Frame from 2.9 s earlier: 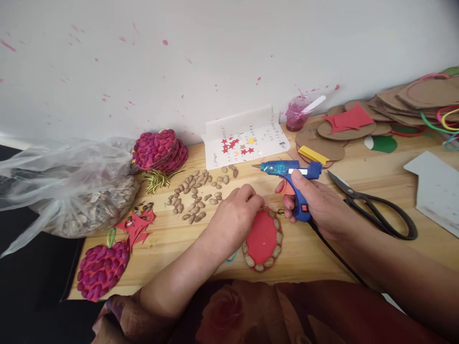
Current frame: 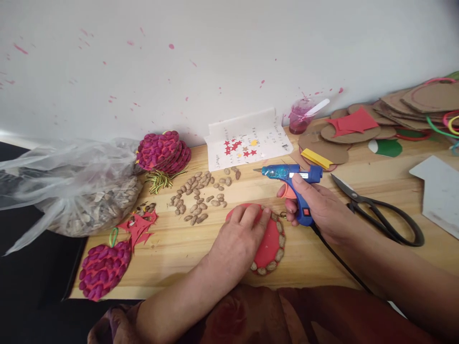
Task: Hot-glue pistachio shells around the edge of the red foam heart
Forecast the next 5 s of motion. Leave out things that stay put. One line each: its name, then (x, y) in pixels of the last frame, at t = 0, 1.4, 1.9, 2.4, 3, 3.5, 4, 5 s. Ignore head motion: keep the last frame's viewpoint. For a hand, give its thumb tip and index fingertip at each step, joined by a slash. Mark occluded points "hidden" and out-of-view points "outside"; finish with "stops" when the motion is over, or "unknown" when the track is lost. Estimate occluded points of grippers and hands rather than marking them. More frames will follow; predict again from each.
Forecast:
blue hot glue gun: (294, 178) (294, 179) (294, 178) (291, 177) (292, 177) (292, 177) (293, 176) (284, 194)
left hand: (259, 233)/(267, 210) (253, 229)/(265, 209) (253, 229)/(264, 209) (260, 231)/(265, 208) (260, 230)/(263, 210) (260, 229)/(264, 212) (243, 220)/(252, 199) (181, 195)/(188, 193)
right hand: (291, 174)/(284, 195) (290, 175)/(285, 197) (289, 175)/(284, 195) (287, 176)/(286, 196) (288, 177)/(292, 196) (285, 177)/(288, 191) (287, 177)/(288, 194) (285, 192)/(283, 220)

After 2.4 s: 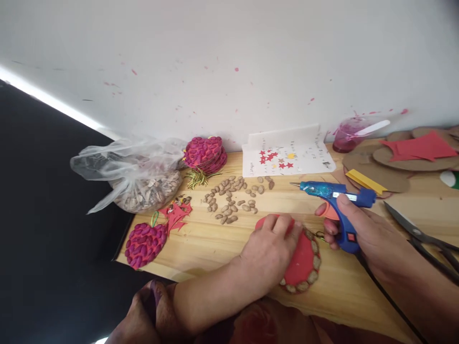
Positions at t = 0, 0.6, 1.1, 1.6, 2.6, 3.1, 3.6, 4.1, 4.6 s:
blue hot glue gun: (338, 197) (337, 196) (337, 196) (338, 196) (326, 213) (341, 200) (342, 198) (343, 199) (361, 201)
pistachio shell: hidden hidden hidden hidden hidden hidden hidden (222, 189) (250, 195)
left hand: (291, 245)/(298, 224) (292, 244)/(297, 225) (292, 244)/(297, 227) (276, 230)/(289, 211) (215, 194)/(221, 194) (217, 192)/(221, 193) (217, 194)/(222, 194) (218, 193)/(220, 194) (250, 195)/(248, 194)
right hand: (333, 194)/(328, 215) (332, 196)/(333, 217) (330, 195)/(329, 211) (332, 196)/(330, 214) (329, 211)/(322, 240) (347, 200)/(329, 218) (344, 198)/(327, 216) (346, 196)/(330, 217) (363, 206)/(338, 216)

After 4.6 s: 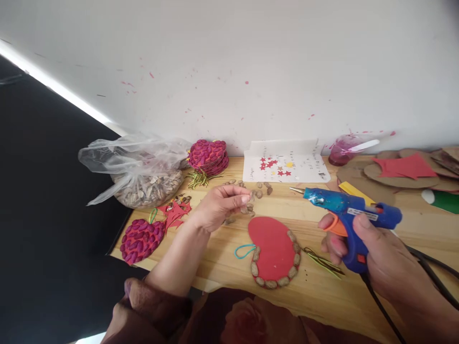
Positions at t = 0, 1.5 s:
blue hot glue gun: (350, 209) (338, 228)
pistachio shell: (250, 198) (273, 208)
left hand: (250, 198)/(248, 197) (275, 209)/(271, 209)
right hand: (351, 213)/(329, 222) (330, 234)/(322, 252)

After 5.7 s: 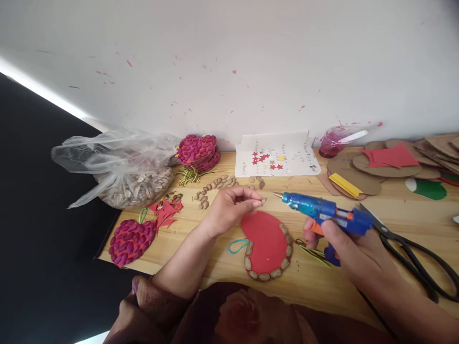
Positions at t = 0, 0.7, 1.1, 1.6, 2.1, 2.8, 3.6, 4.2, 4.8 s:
pistachio shell: (263, 202) (275, 220) hidden hidden hidden (277, 220) hidden hidden hidden
left hand: (262, 203)/(260, 202) (267, 220)/(270, 221) (267, 222)/(270, 222) (269, 222)/(269, 222) (270, 221)/(270, 223) (268, 220)/(273, 218) (265, 217)/(272, 220) (267, 220)/(273, 221) (264, 237)/(279, 221)

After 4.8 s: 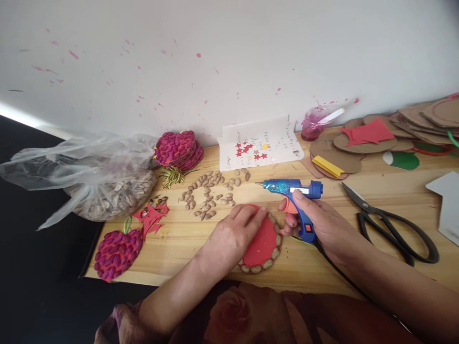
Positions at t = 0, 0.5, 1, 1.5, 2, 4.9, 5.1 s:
blue hot glue gun: (295, 191) (296, 189) (299, 187) (300, 183) (306, 178) (280, 219) (295, 226)
left hand: (252, 229)/(266, 211) (254, 229)/(266, 210) (257, 227)/(265, 209) (257, 226)/(265, 209) (253, 225)/(264, 208) (297, 290)/(285, 264) (307, 293)/(289, 274)
right hand: (292, 191)/(283, 210) (293, 190)/(284, 208) (296, 186)/(288, 201) (301, 181)/(290, 198) (314, 175)/(293, 192) outside (324, 286)/(308, 246)

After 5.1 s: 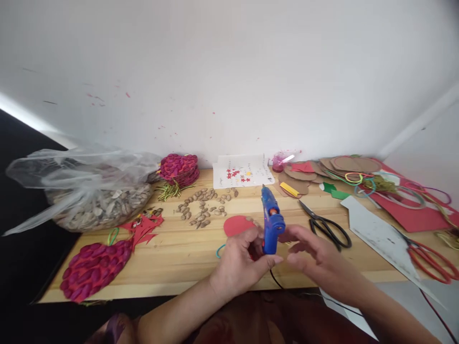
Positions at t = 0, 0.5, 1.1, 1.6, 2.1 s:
blue hot glue gun: (272, 218) (286, 208) (293, 200) (282, 200) (281, 196)
left hand: (281, 259)/(270, 253) (254, 237)/(251, 234) (200, 207)/(196, 217) (231, 234)/(237, 231) (241, 231)/(250, 218)
right hand: (290, 251)/(280, 233) (278, 227)/(274, 228) (282, 216)/(293, 229) (275, 211)/(276, 226) (273, 207)/(271, 217)

